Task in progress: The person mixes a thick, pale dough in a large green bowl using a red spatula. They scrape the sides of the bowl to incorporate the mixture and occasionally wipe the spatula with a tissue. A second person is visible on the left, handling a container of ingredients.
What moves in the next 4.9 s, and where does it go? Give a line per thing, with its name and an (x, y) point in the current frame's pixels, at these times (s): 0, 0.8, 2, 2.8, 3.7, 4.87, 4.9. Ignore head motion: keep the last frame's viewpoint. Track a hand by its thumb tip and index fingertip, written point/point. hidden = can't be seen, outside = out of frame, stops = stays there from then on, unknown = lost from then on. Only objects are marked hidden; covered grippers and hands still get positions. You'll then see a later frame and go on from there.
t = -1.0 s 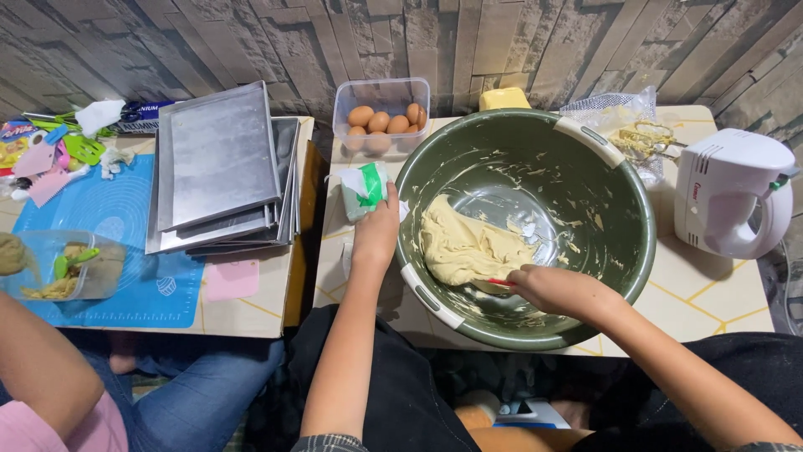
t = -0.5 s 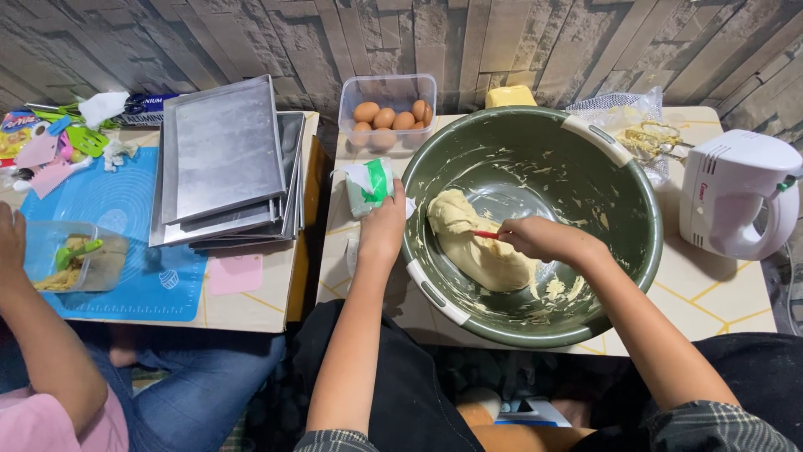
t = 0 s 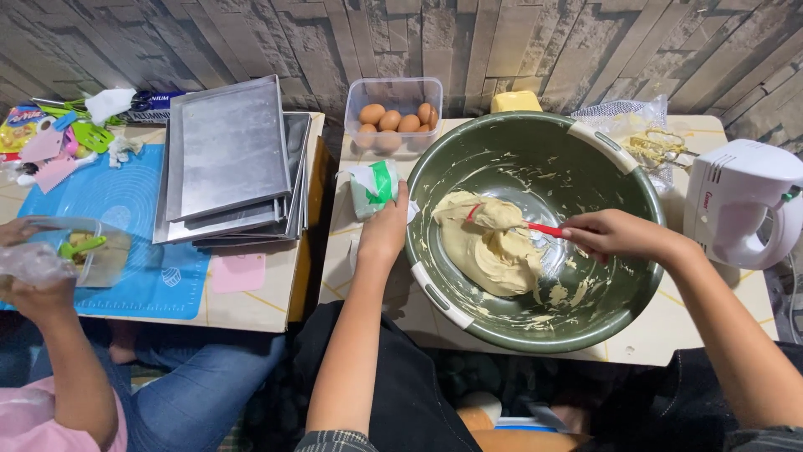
red spatula: (527, 226) (504, 235) (575, 271) (510, 283) (526, 223) (569, 270) (576, 272)
left hand: (386, 225)/(402, 182) (383, 227)/(400, 182) (384, 225)/(399, 183) (393, 222)/(399, 186) (392, 246)/(397, 185) (384, 230)/(399, 185) (384, 229)/(399, 185)
right hand: (564, 236)/(566, 249) (522, 254)/(537, 260) (596, 276)/(591, 269) (525, 290)/(525, 297) (552, 229)/(557, 238) (597, 273)/(598, 269) (604, 274)/(606, 268)

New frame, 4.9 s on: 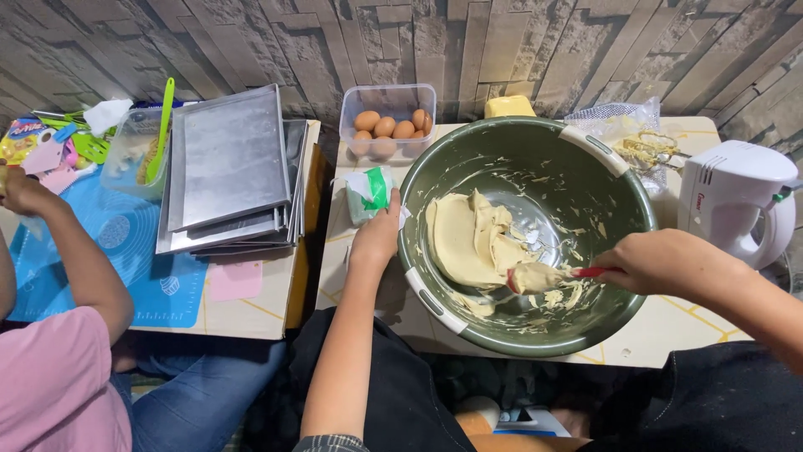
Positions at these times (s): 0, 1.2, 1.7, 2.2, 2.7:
red spatula: (571, 274) (497, 221) (502, 218) (567, 278) (553, 292)
right hand: (598, 275)/(600, 269) (522, 233)/(523, 235) (513, 218)/(522, 215) (588, 285)/(588, 281) (575, 304)/(582, 295)

